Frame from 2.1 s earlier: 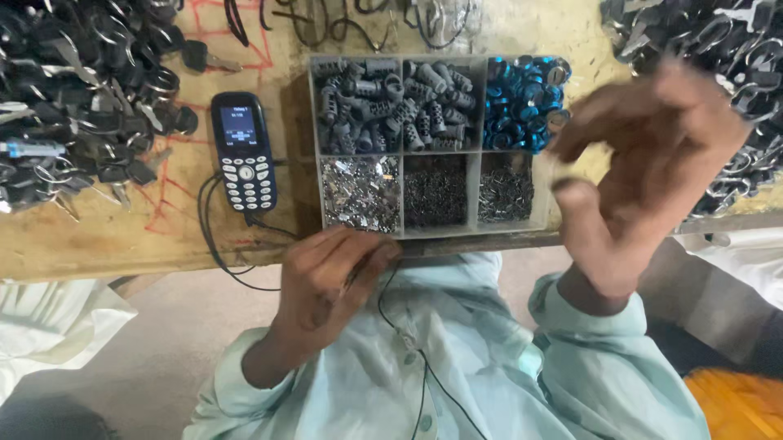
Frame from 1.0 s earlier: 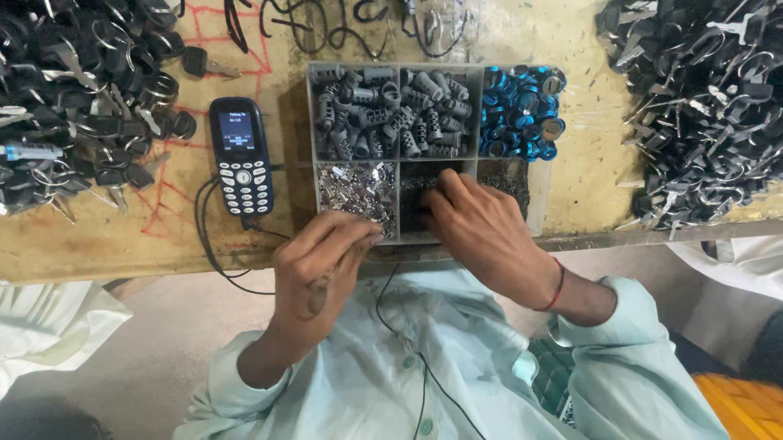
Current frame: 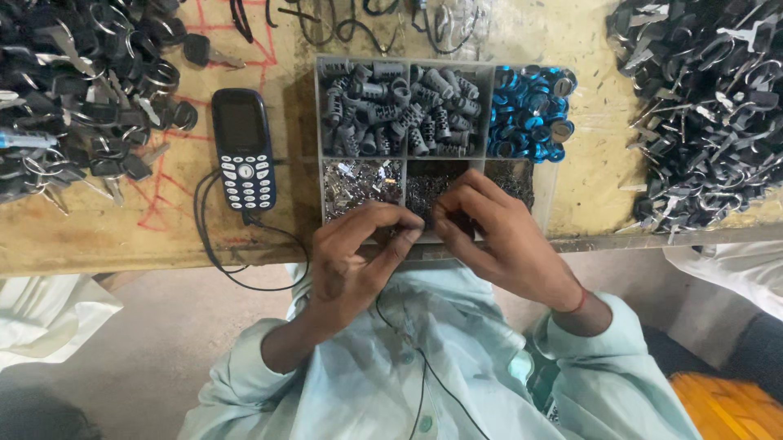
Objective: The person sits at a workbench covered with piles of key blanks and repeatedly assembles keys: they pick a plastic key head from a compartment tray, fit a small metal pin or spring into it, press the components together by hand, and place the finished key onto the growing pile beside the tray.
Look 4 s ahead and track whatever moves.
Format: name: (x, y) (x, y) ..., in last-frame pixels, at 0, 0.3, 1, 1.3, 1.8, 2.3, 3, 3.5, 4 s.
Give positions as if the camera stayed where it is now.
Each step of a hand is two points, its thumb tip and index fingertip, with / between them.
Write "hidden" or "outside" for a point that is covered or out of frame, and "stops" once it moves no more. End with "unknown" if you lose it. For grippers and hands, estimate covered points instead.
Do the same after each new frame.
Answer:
tiny silver metal plate: (422, 229) (453, 241) (453, 259) (442, 246) (451, 251) (457, 249) (465, 256) (526, 243) (523, 239)
left hand: (411, 235)/(413, 221) (441, 246)/(448, 236) (445, 268)/(446, 255) (434, 254)/(436, 244) (443, 258)/(443, 249) (448, 256)/(448, 244) (453, 262)/(458, 251) (516, 247)/(524, 237) (512, 243)/(519, 234)
right hand: (441, 230)/(442, 216) (462, 249)/(460, 244) (464, 259)/(481, 225) (503, 226)/(509, 215) (514, 216)/(520, 205) (499, 246)/(509, 239) (479, 270)/(477, 261) (523, 253)/(548, 232) (527, 255)/(541, 227)

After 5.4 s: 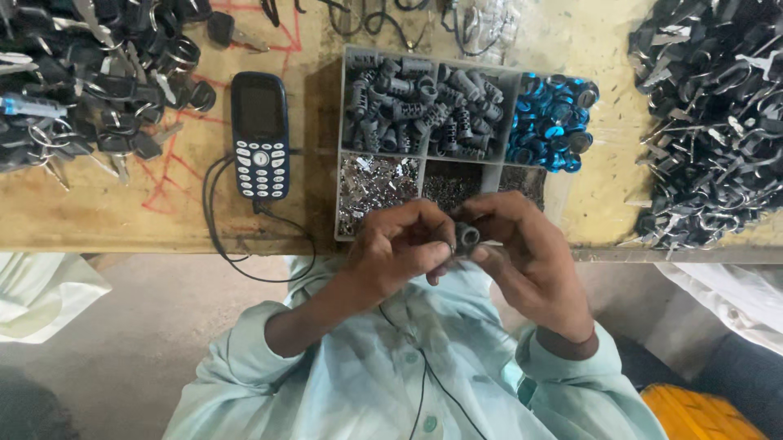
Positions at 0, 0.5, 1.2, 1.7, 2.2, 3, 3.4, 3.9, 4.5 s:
grey lock cylinder: (466, 236) (459, 245) (469, 254) (472, 255) (475, 256) hidden hidden hidden hidden
blue metal lock cap: hidden hidden hidden (544, 206) (490, 253) (487, 277) (481, 251) (480, 252) (573, 219)
black-headed keys on a ring: hidden hidden hidden hidden hidden hidden hidden (662, 154) (537, 254)
left hand: (444, 253)/(449, 248) (448, 254)/(437, 249) (472, 269)/(472, 252) (448, 260)/(472, 251) (470, 272)/(469, 268) (468, 274)/(494, 260) (461, 251)/(491, 235) (465, 255)/(491, 238) (446, 262)/(485, 235)
right hand: (477, 243)/(476, 220) (472, 244)/(468, 232) (493, 241)/(500, 213) (557, 199)/(553, 175) (499, 262)/(498, 248) (636, 180)/(626, 167) (673, 128)/(659, 111) (653, 143)/(661, 133) (518, 250)/(530, 205)

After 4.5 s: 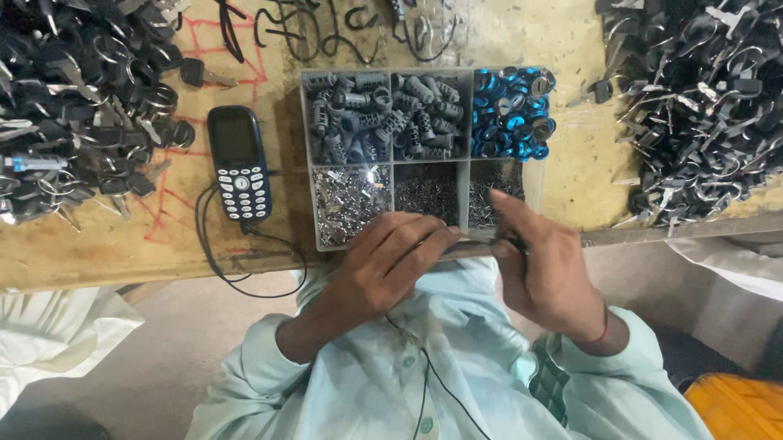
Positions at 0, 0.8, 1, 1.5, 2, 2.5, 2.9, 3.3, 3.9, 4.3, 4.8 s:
blue metal lock cap: (543, 202) (652, 152) hidden hidden hidden hidden hidden hidden hidden hidden hidden
black-headed keys on a ring: (511, 241) (633, 169) hidden hidden hidden hidden hidden hidden hidden hidden hidden
tiny silver metal plate: hidden hidden hidden (368, 229) (384, 225) (428, 226) (442, 223) (445, 223) (433, 232) (406, 227) (440, 229)
left hand: (425, 257)/(451, 227) (427, 242)/(423, 209) (369, 235)/(364, 217) (367, 232)/(358, 226) (378, 230)/(379, 216) (420, 232)/(423, 214) (434, 237)/(436, 219) (431, 236)/(437, 218) (420, 235)/(424, 224) (399, 228)/(400, 218) (428, 237)/(433, 220)
right hand: (496, 239)/(496, 194) (584, 189)/(631, 145) (585, 175)/(605, 145) (430, 217)/(437, 207) (426, 223)/(428, 210) (459, 215)/(458, 209) (452, 223)/(454, 214) (453, 224)/(456, 210) (456, 229)/(453, 212) (428, 216)/(433, 204) (453, 233)/(447, 230)

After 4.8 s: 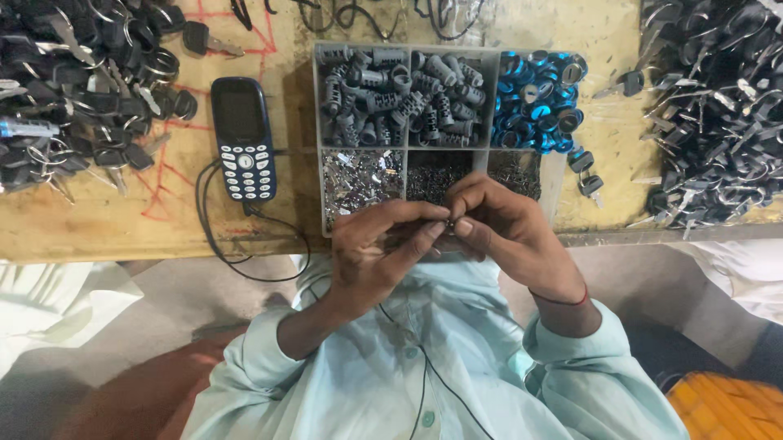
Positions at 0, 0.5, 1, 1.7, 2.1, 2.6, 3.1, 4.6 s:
tiny silver metal plate: (448, 221) (449, 224) (443, 230) (439, 235) (432, 229) (438, 231) (442, 235) (450, 254)
left hand: (434, 229)/(441, 211) (435, 230)/(443, 211) (430, 230)/(432, 205) (431, 239)/(436, 228) (429, 234)/(432, 226) (433, 233)/(430, 224) (436, 236)/(433, 226) (437, 261)/(438, 249)
right hand: (461, 226)/(455, 222) (457, 228)/(460, 214) (453, 238)/(456, 222) (449, 240)/(457, 221) (462, 227)/(466, 211) (510, 206)/(515, 198) (523, 186)/(526, 176) (457, 264)/(463, 253)

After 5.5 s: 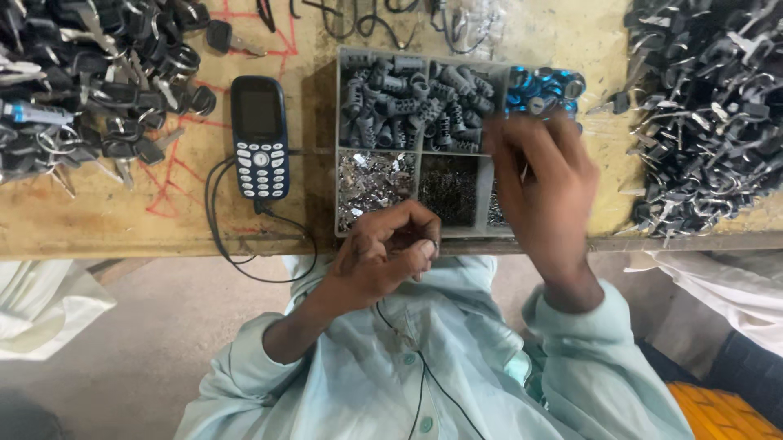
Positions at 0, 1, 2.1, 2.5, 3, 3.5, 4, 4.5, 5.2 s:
pair of black-headed keys on a ring: (582, 187) (582, 187) (582, 187) (582, 187) (582, 187) (582, 187) (582, 187) (582, 187) (625, 218)
grey lock cylinder: hidden (455, 242) (453, 254) (446, 259) (466, 253) (471, 253) (477, 253) (473, 255) (468, 259)
blue metal lock cap: hidden hidden hidden hidden hidden (588, 155) (493, 250) (489, 255) (483, 261)
left hand: (428, 249)/(432, 244) (445, 256)/(441, 252) (444, 263)/(434, 259) (437, 267)/(425, 262) (462, 258)/(462, 236) (462, 271)/(470, 261) (465, 275)/(472, 266) (472, 272)/(486, 246) (475, 267)/(482, 244)
right hand: (497, 135)/(496, 125) (464, 246)/(463, 223) (471, 260)/(461, 246) (464, 260)/(452, 250) (462, 270)/(467, 239) (588, 164)/(592, 152) (501, 253)/(497, 238) (470, 261)/(473, 230) (604, 230)/(628, 218)

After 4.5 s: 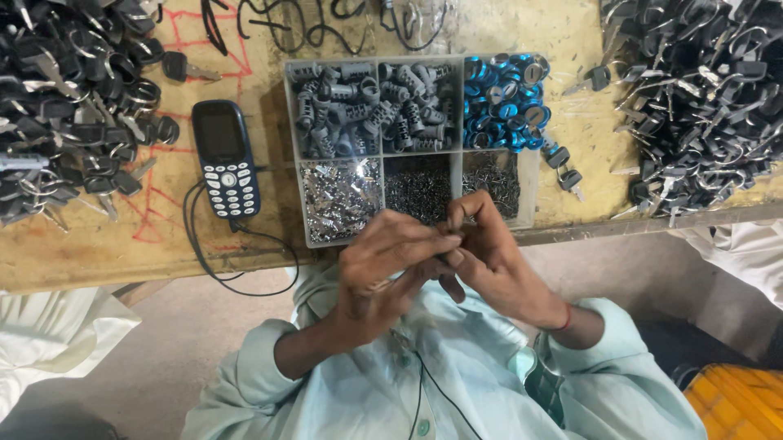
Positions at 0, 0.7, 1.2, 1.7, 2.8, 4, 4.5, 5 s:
pair of black-headed keys on a ring: (564, 169) (600, 195) (473, 239) (442, 244) hidden hidden hidden hidden
blue metal lock cap: (464, 246) (453, 254) (449, 256) hidden hidden hidden hidden hidden
tiny silver metal plate: hidden hidden hidden hidden (374, 223) (402, 217) (424, 216) (435, 218)
left hand: (444, 265)/(450, 238) (448, 260)/(448, 237) (439, 260)/(436, 247) (443, 285)/(438, 266) (369, 227)/(366, 215) (394, 220)/(395, 209) (414, 227)/(415, 210) (421, 228)/(423, 210)
right hand: (446, 254)/(447, 223) (581, 210)/(607, 195) (469, 259)/(503, 237) (450, 304)/(450, 240) (421, 213)/(427, 200) (420, 217)/(426, 204) (447, 213)/(442, 211) (440, 221)/(432, 221)

